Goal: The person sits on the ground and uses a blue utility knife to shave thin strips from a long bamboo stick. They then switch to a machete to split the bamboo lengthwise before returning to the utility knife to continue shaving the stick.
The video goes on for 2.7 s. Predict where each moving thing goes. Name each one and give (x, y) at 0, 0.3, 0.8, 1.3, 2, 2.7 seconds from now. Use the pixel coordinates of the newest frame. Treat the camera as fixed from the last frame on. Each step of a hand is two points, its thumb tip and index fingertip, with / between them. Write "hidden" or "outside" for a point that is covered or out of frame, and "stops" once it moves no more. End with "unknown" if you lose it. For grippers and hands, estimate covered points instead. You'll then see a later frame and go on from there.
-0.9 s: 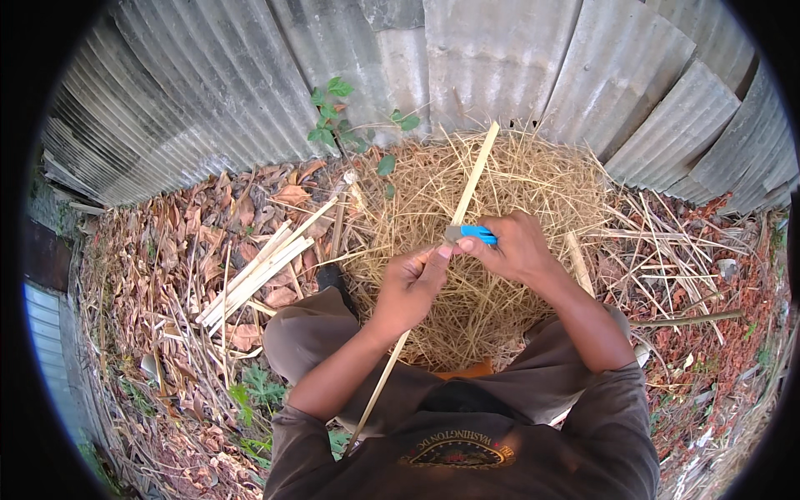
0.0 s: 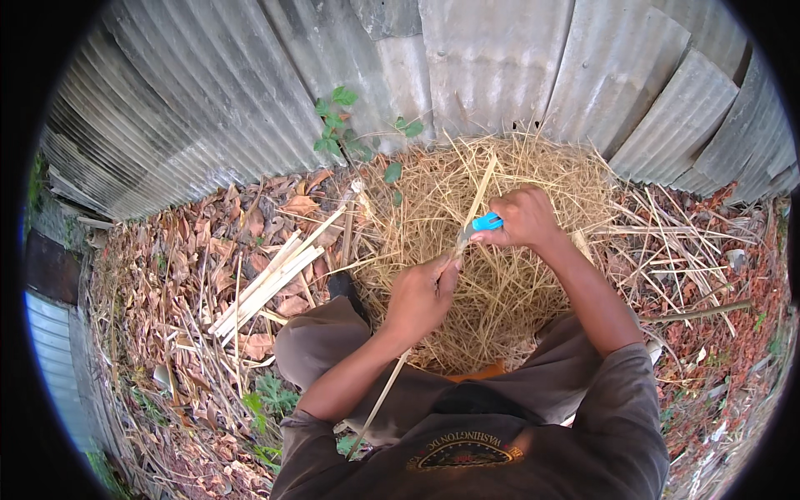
long thin bamboo stick: (436, 290) (436, 292) (423, 307) stops
blue utility knife: (489, 222) (492, 214) (535, 196) (485, 239) (572, 172) (474, 247)
left hand: (455, 266)/(456, 258) (459, 259)/(454, 264) (443, 285)/(449, 278) (450, 286)/(447, 273) (441, 288)/(455, 285) (438, 280)/(456, 281)
right hand: (471, 244)/(506, 221) (479, 217)/(512, 205) (517, 197)/(541, 213) (464, 258)/(504, 242) (553, 158)/(569, 192) (455, 263)/(493, 248)

